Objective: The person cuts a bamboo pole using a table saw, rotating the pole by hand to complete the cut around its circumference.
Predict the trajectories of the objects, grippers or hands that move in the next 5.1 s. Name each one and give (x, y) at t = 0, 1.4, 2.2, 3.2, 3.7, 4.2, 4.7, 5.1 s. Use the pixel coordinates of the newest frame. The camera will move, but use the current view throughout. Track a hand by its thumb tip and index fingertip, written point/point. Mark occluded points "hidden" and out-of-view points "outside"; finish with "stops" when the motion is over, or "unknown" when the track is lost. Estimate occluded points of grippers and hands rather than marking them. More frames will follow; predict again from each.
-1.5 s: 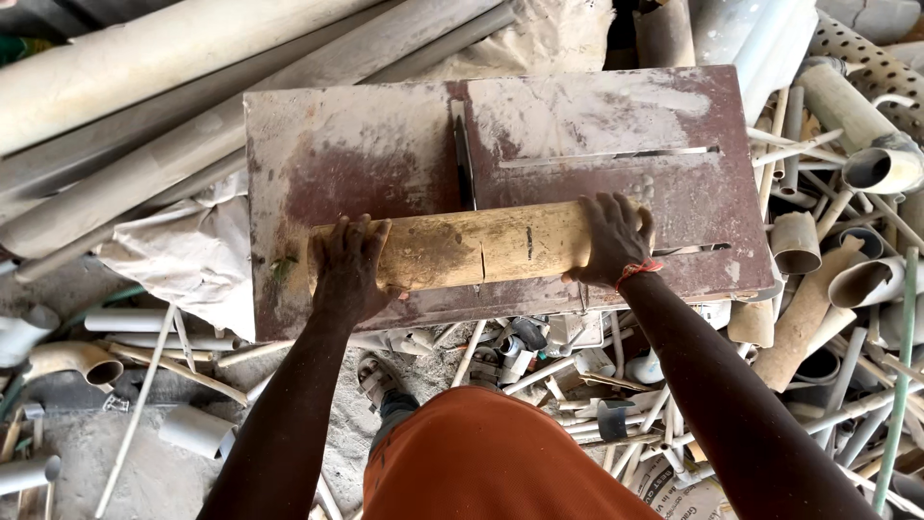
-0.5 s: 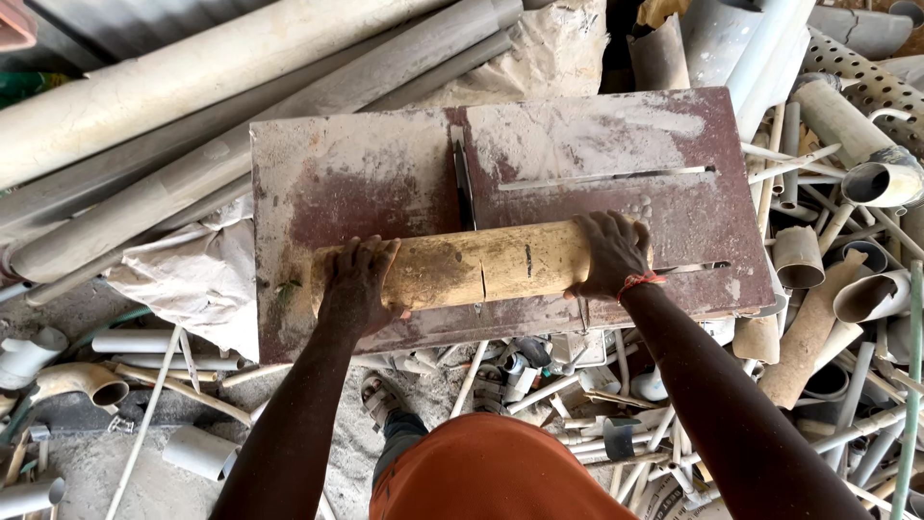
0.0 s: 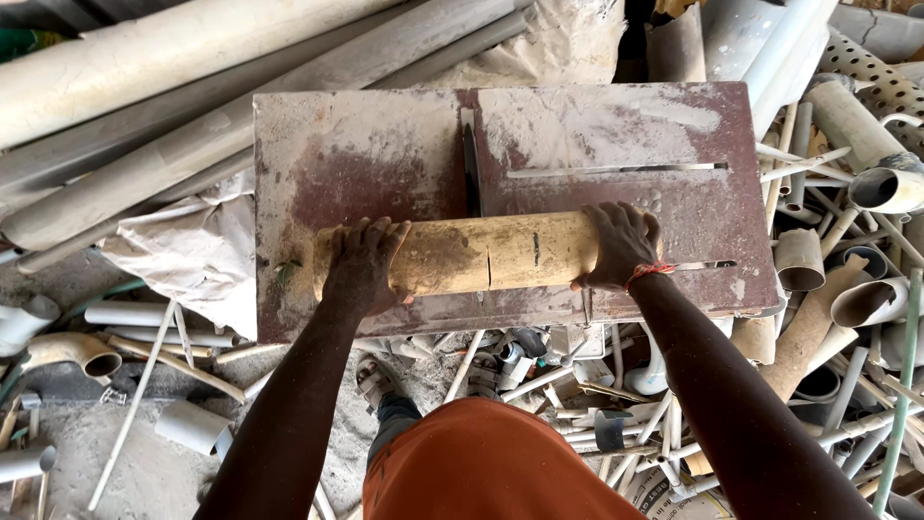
left hand: (407, 296)/(403, 222) (435, 293)/(426, 218) (431, 293)/(430, 215) (428, 288)/(433, 211) (438, 275)/(439, 213) (546, 267)/(554, 224) (440, 281)/(449, 222) (406, 274)/(415, 212)
right hand: (577, 292)/(590, 204) (538, 289)/(542, 206) (541, 286)/(541, 201) (549, 283)/(541, 199) (535, 279)/(543, 207) (542, 297)/(552, 231) (572, 282)/(568, 213) (569, 279)/(565, 199)

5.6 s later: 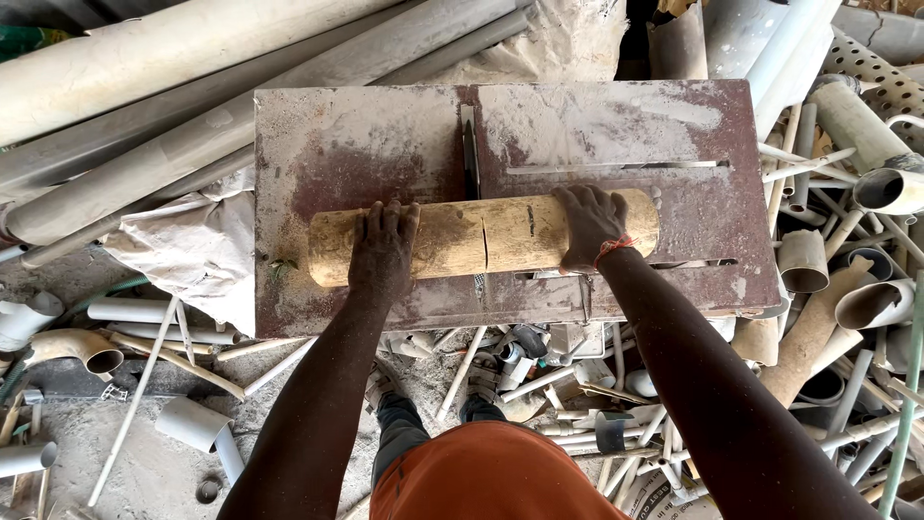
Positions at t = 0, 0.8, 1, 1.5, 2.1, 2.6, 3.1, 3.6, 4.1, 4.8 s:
tan bamboo-like tube: (484, 237) (484, 241) (482, 241) (480, 242) (480, 245) (479, 246) (484, 254) (485, 288) (490, 260) (492, 294)
left hand: (397, 258)/(410, 200) (402, 270)/(413, 203) (407, 277)/(414, 205) (406, 283)/(412, 202) (406, 287)/(414, 202) (403, 294)/(414, 206) (420, 293)/(419, 228) (391, 297)/(319, 250) (362, 267)/(320, 245) (353, 283)/(329, 284)
right hand: (562, 273)/(556, 188) (566, 277)/(555, 192) (565, 279)/(554, 193) (566, 276)/(550, 192) (564, 278)/(551, 193) (565, 278)/(553, 191) (565, 286)/(567, 213) (588, 294)/(634, 242) (628, 270)/(654, 238) (633, 273)/(639, 262)

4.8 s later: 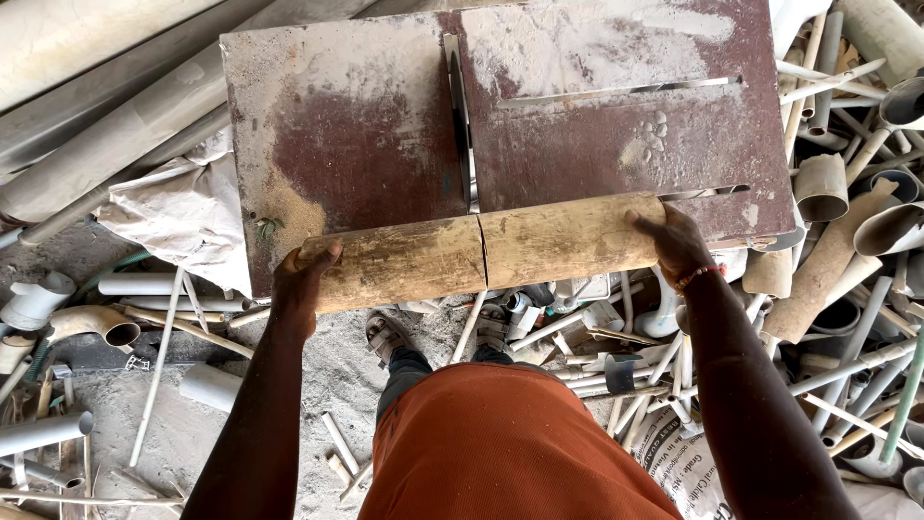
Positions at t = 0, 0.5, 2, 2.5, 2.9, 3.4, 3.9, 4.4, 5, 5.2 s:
tan bamboo-like tube: (482, 251) (477, 232) (481, 257) (472, 245) (474, 229) (470, 211) stops
left hand: (337, 249)/(315, 252) (345, 279)/(331, 278) (351, 310)/(336, 299) (343, 298)/(329, 288) (341, 262)/(304, 244) (336, 238)/(304, 220) (333, 236)/(287, 220) (333, 230)/(286, 212) (334, 229)/(284, 211) (331, 223)/(292, 184)
right hand: (628, 219)/(635, 208) (621, 250)/(624, 238) (617, 276)/(627, 254) (609, 256)/(625, 226) (610, 224)/(637, 205) (607, 199)/(632, 187) (606, 195)/(645, 188) (607, 193)/(645, 184) (608, 187)/(653, 167) (606, 189)/(646, 139)

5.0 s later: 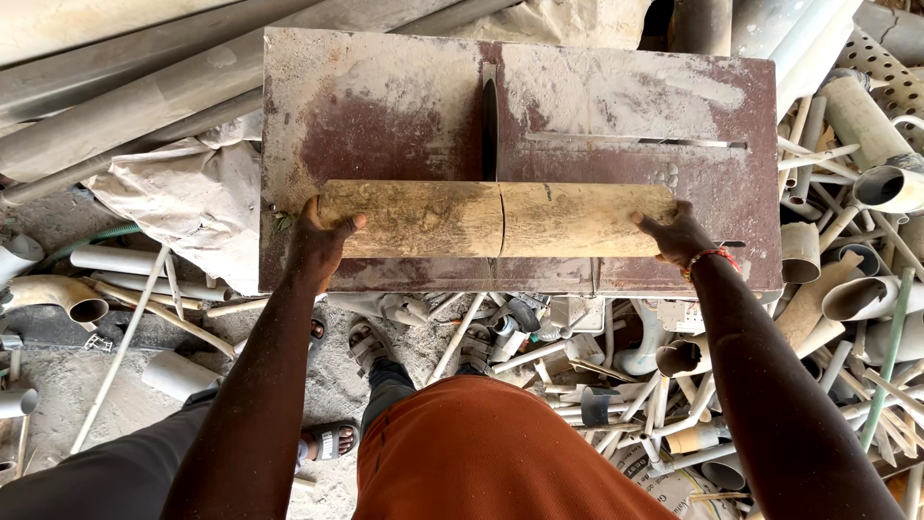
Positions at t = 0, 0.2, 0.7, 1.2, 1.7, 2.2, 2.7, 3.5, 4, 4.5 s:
left hand: (365, 220)/(312, 196) (364, 214)/(329, 170) (413, 256)/(389, 182) (420, 252)/(406, 185) (418, 251)/(411, 186) (421, 252)/(413, 187) (421, 250)/(416, 184) (423, 248)/(419, 181) stops
right hand: (631, 216)/(672, 203) (629, 217)/(672, 176) (562, 264)/(595, 193) (558, 263)/(589, 189) (565, 259)/(588, 184) (566, 260)/(589, 183) (566, 258)/(588, 180) (564, 258)/(589, 175) stops

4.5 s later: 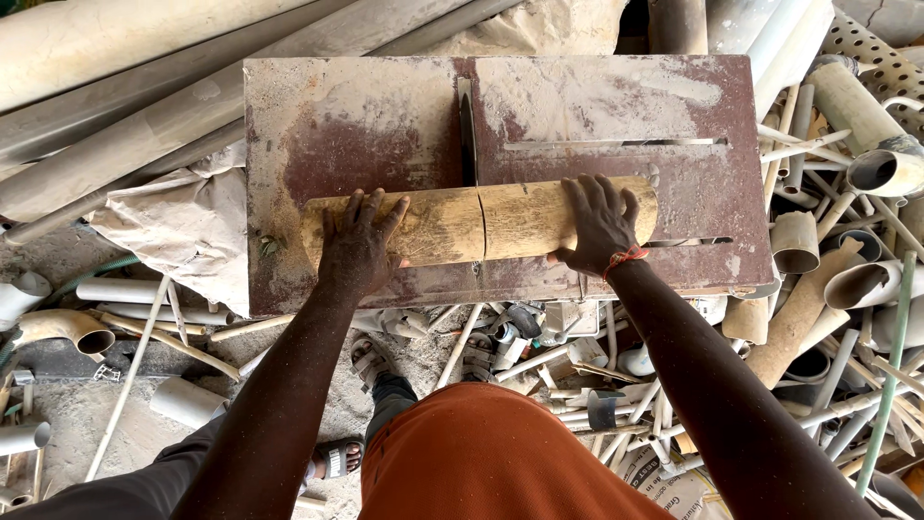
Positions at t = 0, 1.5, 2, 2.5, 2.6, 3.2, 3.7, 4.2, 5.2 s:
tan bamboo-like tube: (479, 224) (480, 234) (488, 264) (485, 246) (483, 243) (487, 228) stops
left hand: (408, 264)/(403, 196) (407, 288)/(407, 213) (384, 284)/(304, 238) (384, 278)/(326, 221) (384, 272)/(327, 219) (422, 262)/(395, 203) (424, 264)/(406, 203) (429, 265)/(407, 206) (425, 255)/(410, 202)
right hand: (551, 263)/(569, 179) (552, 272)/(575, 193) (577, 281)/(638, 228) (580, 234)/(633, 194) (578, 226)/(629, 189) (573, 192)/(598, 165) (532, 270)/(547, 181) stops

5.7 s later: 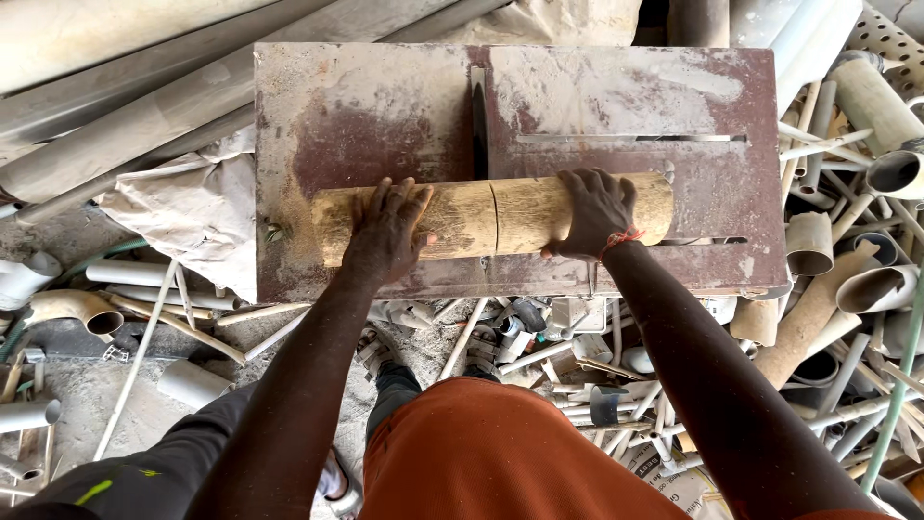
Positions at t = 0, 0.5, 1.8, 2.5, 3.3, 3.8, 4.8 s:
tan bamboo-like tube: (492, 218) (490, 221) (489, 227) (489, 252) (494, 256) (499, 245) (500, 263)
left hand: (437, 236)/(426, 182) (437, 256)/(429, 188) (440, 263)/(440, 188) (387, 253)/(315, 200) (356, 273)/(326, 252) (358, 268)/(328, 248) (361, 282)/(347, 273)
right hand: (543, 258)/(563, 171) (544, 261)/(563, 173) (547, 266)/(561, 182) (557, 283)/(580, 223) (642, 263)/(656, 236) (650, 256)/(650, 240) (648, 261)/(653, 243)

